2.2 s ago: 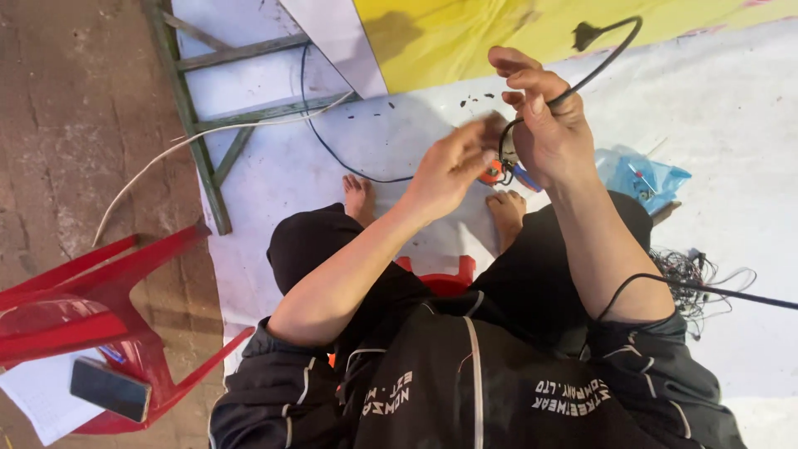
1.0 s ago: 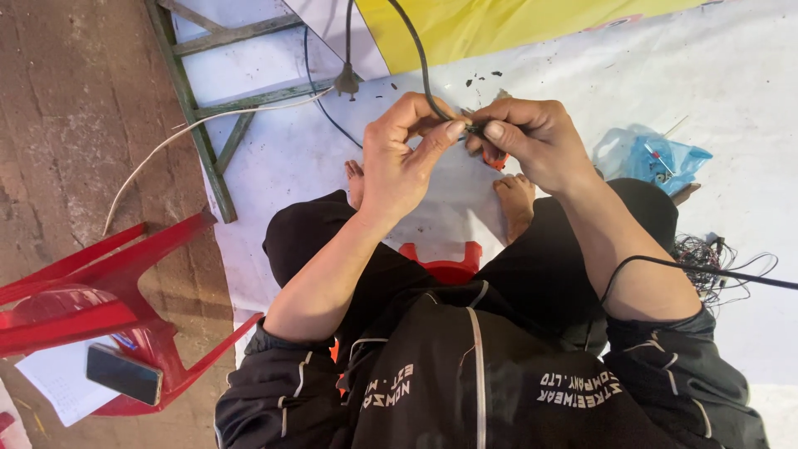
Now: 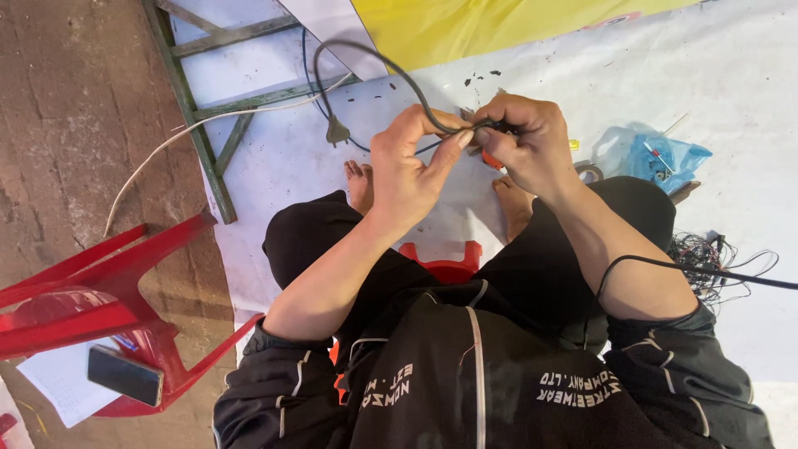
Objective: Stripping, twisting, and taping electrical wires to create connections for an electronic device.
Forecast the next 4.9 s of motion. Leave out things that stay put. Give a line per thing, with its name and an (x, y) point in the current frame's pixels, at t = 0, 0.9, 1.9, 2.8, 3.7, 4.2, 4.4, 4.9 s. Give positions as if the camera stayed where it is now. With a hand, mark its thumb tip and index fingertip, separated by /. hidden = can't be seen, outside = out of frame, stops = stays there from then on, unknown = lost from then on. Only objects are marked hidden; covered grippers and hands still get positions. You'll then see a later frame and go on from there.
black plug cord spliced to blue wire: (471, 127) (465, 122) (450, 124) (453, 145) (461, 133) (455, 139) (450, 149) (456, 143)
left hand: (469, 133)/(462, 130) (456, 126)/(438, 115) (442, 124)/(447, 123) (445, 115)/(445, 104) (462, 134)/(462, 126) (462, 138)/(465, 132) (463, 135)/(462, 129) (430, 103)/(427, 104)
right hand: (474, 131)/(473, 131) (469, 129)/(466, 134) (478, 120)/(471, 96) (468, 158)/(465, 158) (494, 116)/(472, 101) (460, 159)/(453, 171) (455, 169)/(453, 176) (459, 159)/(461, 164)

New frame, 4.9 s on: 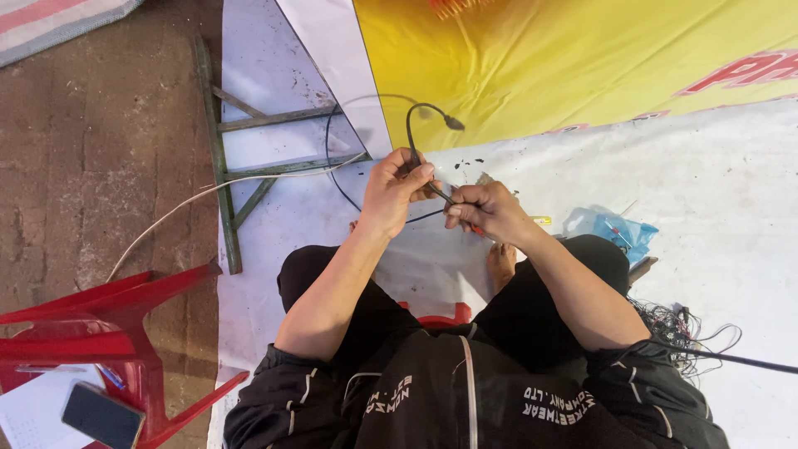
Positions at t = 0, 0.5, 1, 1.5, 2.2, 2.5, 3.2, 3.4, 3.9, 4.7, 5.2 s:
black plug cord spliced to blue wire: (446, 200) (449, 192) (454, 187) (457, 168) (455, 188) (456, 189) (450, 188) (446, 185) (453, 180) (454, 178) (458, 174)
left hand: (427, 167)/(424, 169) (442, 168)/(434, 170) (452, 184)/(449, 179) (451, 163)/(450, 162) (434, 172)/(434, 158) (434, 172)/(434, 160) (448, 179)/(455, 172) (449, 181)/(458, 169) (409, 154)/(414, 138) (418, 162)/(417, 138) (409, 146)/(401, 120)
right hand: (449, 212)/(450, 217) (461, 199)/(451, 207) (464, 191)/(462, 201) (464, 172)/(460, 180) (468, 195)/(451, 199) (462, 202)/(450, 198) (460, 193)/(453, 204) (455, 192)/(458, 209) (466, 188)/(461, 200) (464, 184)/(457, 191) (470, 182)/(461, 185)

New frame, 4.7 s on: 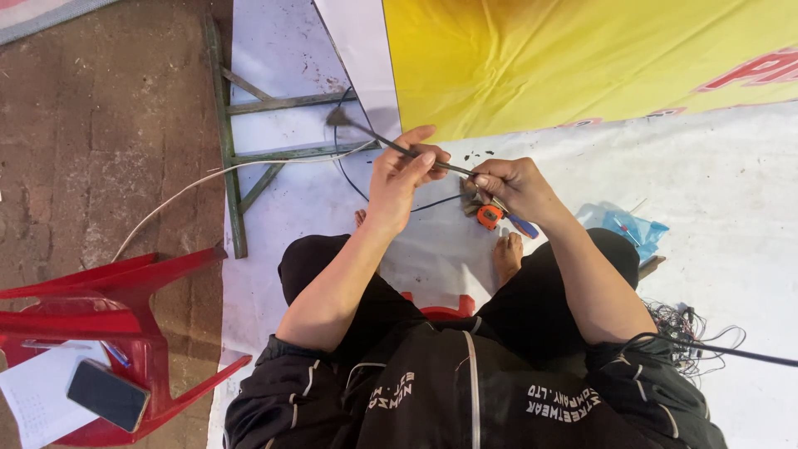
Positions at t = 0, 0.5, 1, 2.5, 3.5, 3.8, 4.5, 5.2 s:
black plug cord spliced to blue wire: (466, 172) (471, 169) (465, 162) (474, 213) (434, 167) (441, 163) (440, 174) (443, 167)
left hand: (431, 155)/(430, 130) (422, 138)/(415, 111) (367, 115)/(378, 103) (456, 185)/(448, 182) (384, 137)/(381, 125) (421, 147)/(433, 152) (422, 156)/(407, 125) (435, 162)/(435, 152)
right hand: (476, 179)/(468, 186) (482, 177)/(473, 180) (485, 171)/(476, 171) (441, 180)/(431, 152) (451, 174)/(438, 177) (452, 173)/(436, 172) (450, 181)/(434, 183) (452, 177)/(451, 182)

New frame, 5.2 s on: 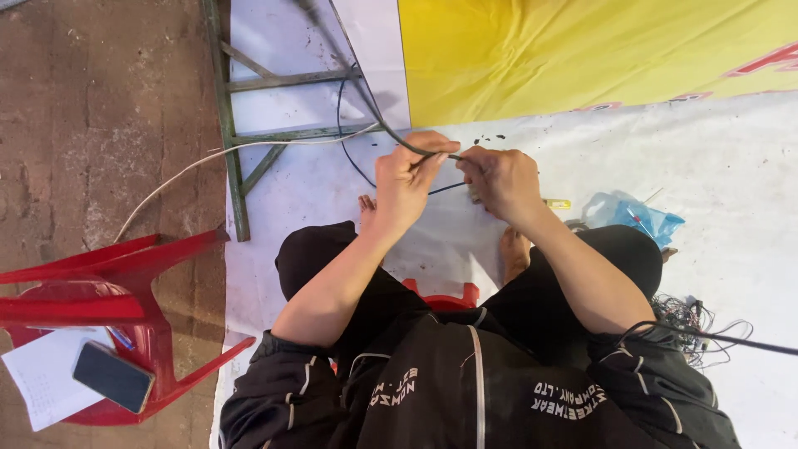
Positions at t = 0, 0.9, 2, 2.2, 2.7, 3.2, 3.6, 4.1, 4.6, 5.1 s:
black plug cord spliced to blue wire: (455, 157) (471, 157) (487, 135) (473, 122) (490, 145) (482, 153) (506, 190) (501, 195) (534, 214) (506, 192)
left hand: (447, 152)/(448, 142) (460, 168)/(451, 144) (457, 167)/(469, 164) (455, 167)/(469, 161) (468, 189)/(472, 191) (463, 174)/(474, 165) (485, 219)/(495, 214) (492, 225)/(490, 228) (488, 270)/(479, 278) (485, 250)/(467, 254)
right hand: (464, 166)/(463, 172) (477, 163)/(473, 158) (484, 149)/(494, 116) (494, 147)/(497, 148) (471, 166)/(490, 179) (504, 139)/(489, 162) (522, 140)/(506, 136) (505, 170)/(496, 161) (572, 117)/(557, 114) (521, 139)/(512, 138)

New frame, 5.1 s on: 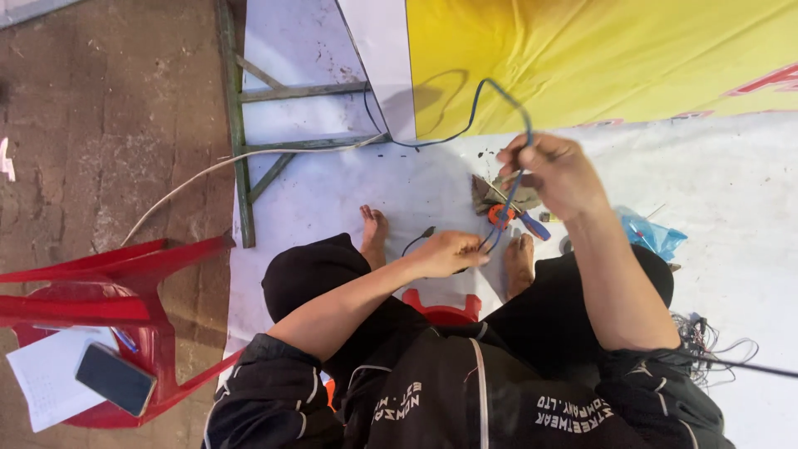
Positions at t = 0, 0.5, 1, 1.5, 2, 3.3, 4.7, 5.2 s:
black plug cord spliced to blue wire: (509, 202) (472, 185) (468, 198) (495, 207) (522, 205) (463, 156) (464, 180) (463, 172)
left hand: (487, 259)/(470, 263) (463, 172)/(459, 164) (474, 195)/(471, 193) (508, 255)/(493, 251) (404, 158)/(405, 151) (428, 163)/(414, 108) (466, 177)/(464, 167) (470, 181)/(469, 177)
right hand: (523, 150)/(515, 149) (479, 207)/(474, 200) (482, 209)/(473, 201) (494, 210)/(494, 203) (554, 242)/(541, 232) (497, 182)/(489, 180) (479, 196)/(471, 198) (479, 189)/(470, 188)

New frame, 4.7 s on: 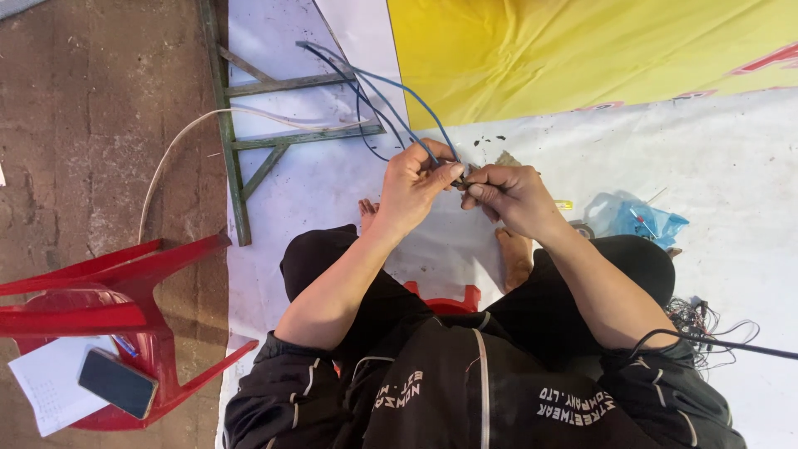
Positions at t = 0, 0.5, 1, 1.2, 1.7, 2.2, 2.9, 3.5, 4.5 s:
black plug cord spliced to blue wire: (456, 172) (455, 164) (426, 142) (430, 141) (402, 131) (418, 144) (425, 140) (468, 166) (408, 128)
left hand: (458, 169)/(456, 159) (462, 173)/(462, 169) (431, 148)/(434, 156) (440, 151)/(438, 153) (405, 128)/(407, 139) (446, 155)/(440, 141) (442, 153)/(447, 157) (472, 185)/(471, 197) (403, 131)/(410, 136)
right hand: (472, 188)/(464, 190) (472, 181)/(463, 180) (470, 177)/(462, 175) (474, 171)/(465, 174) (469, 176)/(458, 177) (471, 173)/(460, 180) (465, 172)/(457, 170) (472, 152)/(469, 160) (446, 169)/(434, 158)

